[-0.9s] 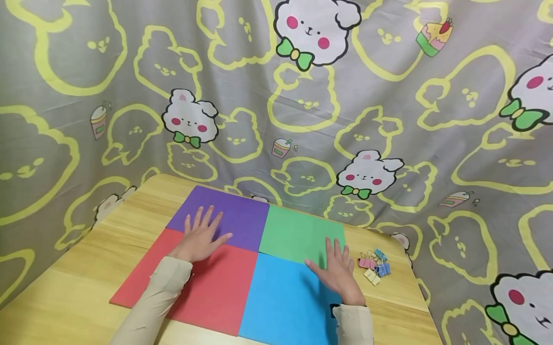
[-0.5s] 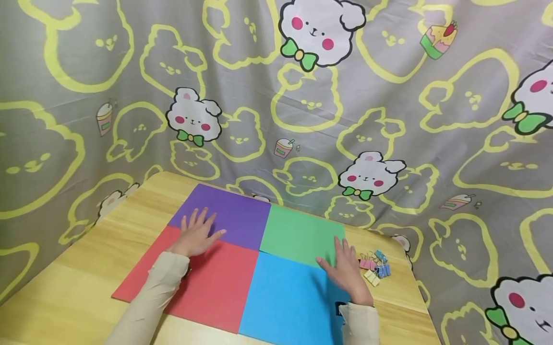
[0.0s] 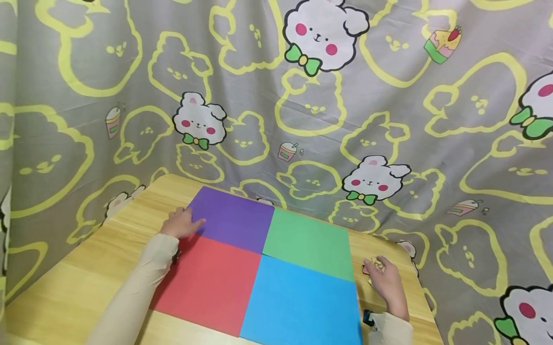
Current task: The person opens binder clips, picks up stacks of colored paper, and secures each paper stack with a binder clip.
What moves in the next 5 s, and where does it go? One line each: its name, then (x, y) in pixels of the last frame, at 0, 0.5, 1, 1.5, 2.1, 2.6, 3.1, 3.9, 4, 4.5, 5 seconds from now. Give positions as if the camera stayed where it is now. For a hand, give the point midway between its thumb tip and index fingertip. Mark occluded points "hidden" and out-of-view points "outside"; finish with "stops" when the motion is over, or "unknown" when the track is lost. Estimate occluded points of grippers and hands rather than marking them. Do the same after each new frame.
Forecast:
purple paper stack: (232, 218) (232, 218) (231, 218) (231, 218) (232, 217) (230, 215) (229, 212) (231, 212) (231, 211) (239, 211) (242, 213)
yellow binder clip: (375, 286) (375, 286) (375, 286) (375, 286) (375, 286) (373, 289) (370, 290) (376, 277) (376, 274) (375, 267) (364, 261)
left hand: (197, 218) (190, 220) (191, 224) (187, 214) (190, 205) (188, 207) (186, 208) (186, 215) (186, 213) (194, 212) (196, 211)
right hand: (374, 259) (381, 273) (384, 284) (385, 288) (386, 283) (383, 286) (381, 288) (388, 271) (390, 269) (390, 265) (378, 262)

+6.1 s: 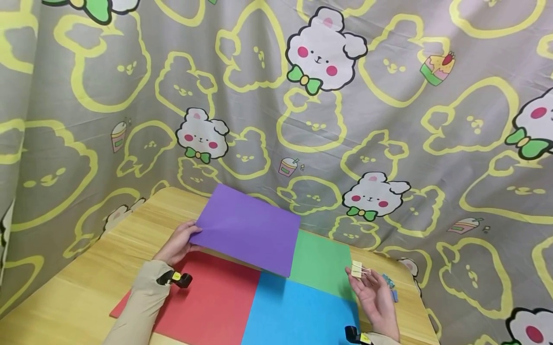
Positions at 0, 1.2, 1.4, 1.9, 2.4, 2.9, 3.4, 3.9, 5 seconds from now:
purple paper stack: (250, 229) (255, 232) (255, 233) (259, 235) (260, 237) stops
yellow binder clip: (357, 269) (344, 269) (343, 270) (341, 268) (341, 266) (338, 267) (337, 266) (335, 265) (332, 264)
left hand: (203, 227) (208, 230) (207, 229) (211, 231) (212, 232) (214, 232) (216, 232) stops
right hand: (368, 270) (355, 266) (354, 267) (351, 266) (350, 268) (349, 269) (347, 268) (346, 268) (340, 267)

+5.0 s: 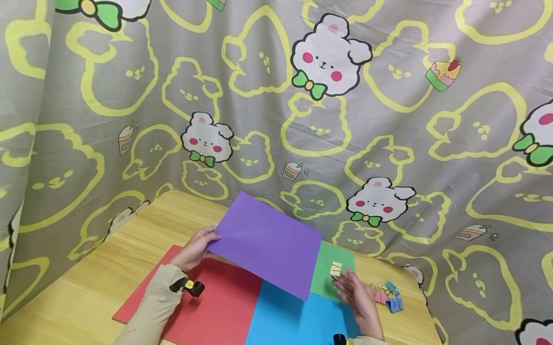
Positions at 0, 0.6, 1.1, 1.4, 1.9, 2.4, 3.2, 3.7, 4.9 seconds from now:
yellow binder clip: (336, 269) (336, 268) (334, 268) (334, 268) (334, 268) (334, 267) (330, 265) (326, 264) (323, 262)
right hand: (344, 272) (344, 272) (343, 272) (343, 272) (342, 271) (342, 270) (339, 268) (336, 267) (332, 265)

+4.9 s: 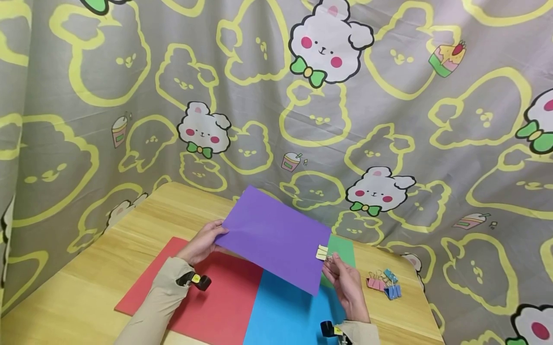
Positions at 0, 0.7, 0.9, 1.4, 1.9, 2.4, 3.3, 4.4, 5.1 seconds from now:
purple paper stack: (276, 239) (276, 239) (275, 240) (275, 243) (273, 249) (273, 249) (275, 244) stops

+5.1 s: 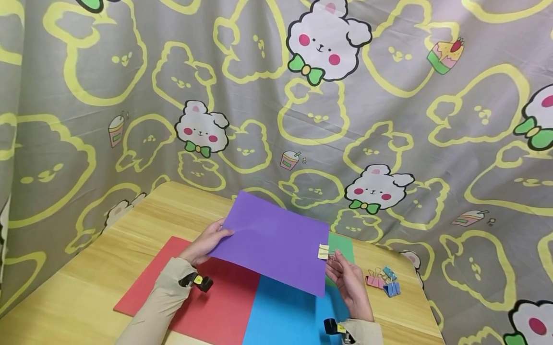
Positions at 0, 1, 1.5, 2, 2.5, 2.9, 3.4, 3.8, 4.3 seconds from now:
purple paper stack: (273, 241) (273, 240) (273, 240) (275, 242) (275, 246) (274, 247) (263, 235) (244, 221) (228, 220)
yellow binder clip: (323, 252) (323, 252) (323, 251) (326, 253) (324, 257) (325, 257) (316, 243) (294, 226) (274, 220)
left hand: (235, 226) (235, 226) (235, 225) (237, 225) (235, 228) (233, 228) (223, 217) (208, 208) (194, 206)
right hand: (334, 255) (333, 255) (335, 252) (328, 253) (323, 257) (324, 258) (315, 244) (294, 227) (275, 222)

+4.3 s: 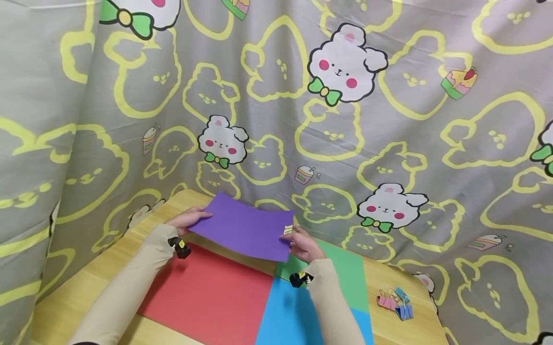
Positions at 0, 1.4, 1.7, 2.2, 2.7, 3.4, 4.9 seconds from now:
yellow binder clip: (288, 230) (278, 236) (278, 237) stops
left hand: (211, 213) (202, 219) (201, 216) (201, 212) (194, 223) (189, 251) (186, 259)
right hand: (288, 233) (284, 237) (284, 237) (289, 235) (285, 241) (268, 285) (265, 292)

